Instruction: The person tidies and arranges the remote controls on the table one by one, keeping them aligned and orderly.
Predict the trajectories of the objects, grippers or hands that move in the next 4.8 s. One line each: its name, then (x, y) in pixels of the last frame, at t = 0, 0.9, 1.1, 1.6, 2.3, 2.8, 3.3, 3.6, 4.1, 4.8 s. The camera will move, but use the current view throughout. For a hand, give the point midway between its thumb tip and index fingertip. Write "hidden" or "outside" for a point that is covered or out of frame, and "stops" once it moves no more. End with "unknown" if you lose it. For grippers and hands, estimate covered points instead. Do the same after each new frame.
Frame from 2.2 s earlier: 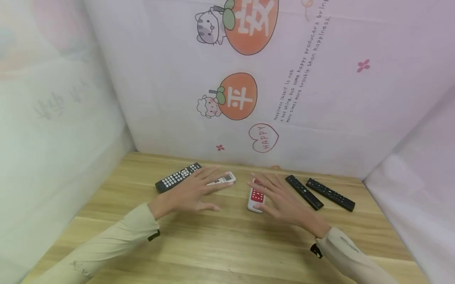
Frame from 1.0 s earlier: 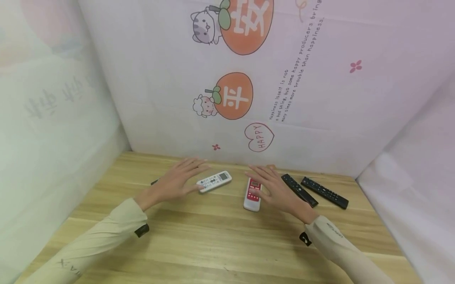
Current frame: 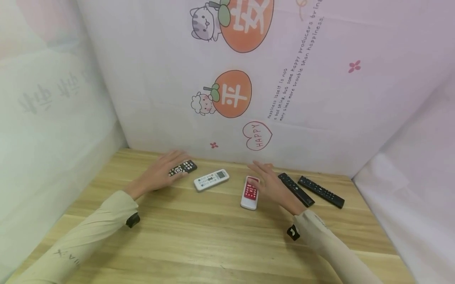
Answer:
left hand: (192, 165) (183, 163) (182, 164) (179, 167) (177, 173) stops
right hand: (253, 173) (258, 175) (259, 177) (259, 179) (259, 184) (257, 190) stops

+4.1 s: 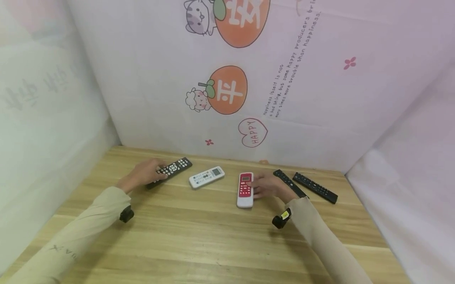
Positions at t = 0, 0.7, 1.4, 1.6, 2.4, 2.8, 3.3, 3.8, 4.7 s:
red and white remote: (245, 190) (241, 195) (241, 201) (241, 204) (239, 210) (235, 216) (231, 219) (223, 229) (218, 235)
right hand: (252, 185) (250, 187) (249, 192) (248, 194) (247, 201) (244, 207) (240, 210) (232, 219) (230, 226)

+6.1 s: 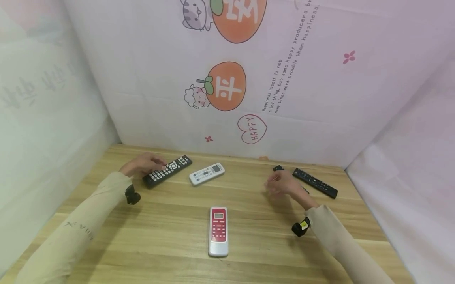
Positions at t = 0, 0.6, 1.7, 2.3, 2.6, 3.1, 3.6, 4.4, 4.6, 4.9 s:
slim black remote: (291, 181) (291, 181) (291, 181) (290, 181) (290, 182) (287, 184) (283, 186) (272, 188) (268, 191) (260, 197)
right hand: (272, 184) (279, 178) (295, 175) (291, 176) (292, 177) (289, 178) (288, 178) (280, 181) (275, 184) (267, 189)

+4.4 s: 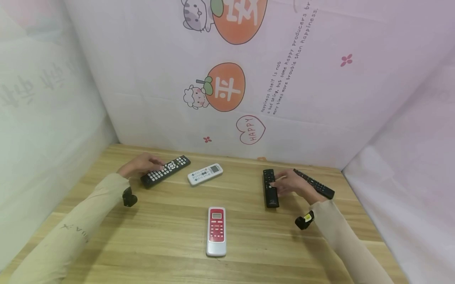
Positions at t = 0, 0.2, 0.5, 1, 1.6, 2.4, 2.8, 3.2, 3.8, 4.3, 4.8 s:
slim black remote: (270, 189) (266, 191) (258, 197) (251, 201) (242, 211) (239, 221) (238, 224) stops
right hand: (278, 182) (273, 185) (265, 190) (257, 195) (249, 204) (247, 213) (245, 216) (245, 219) (245, 221) (249, 214) (267, 202)

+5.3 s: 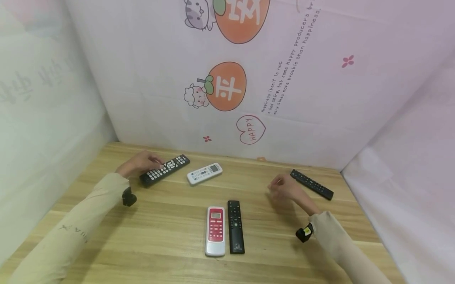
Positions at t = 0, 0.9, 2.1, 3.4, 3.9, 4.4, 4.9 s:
black remote with many dark buttons: (311, 184) (311, 184) (311, 184) (307, 188) (302, 192) (294, 193) (290, 194)
right hand: (276, 187) (299, 171) (304, 175) (305, 178) (304, 184) (299, 183) (295, 181)

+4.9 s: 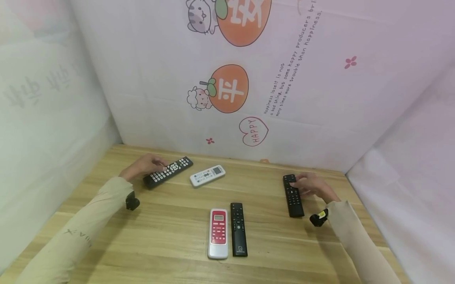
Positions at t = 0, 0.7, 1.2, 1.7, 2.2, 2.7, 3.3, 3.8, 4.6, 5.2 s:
black remote with many dark buttons: (293, 196) (283, 193) (276, 189) (273, 187) (270, 194) (264, 204) (261, 215) (260, 220) stops
right hand: (299, 183) (294, 177) (287, 173) (286, 172) (279, 176) (270, 184) (265, 195) (263, 198) (262, 202) (262, 203)

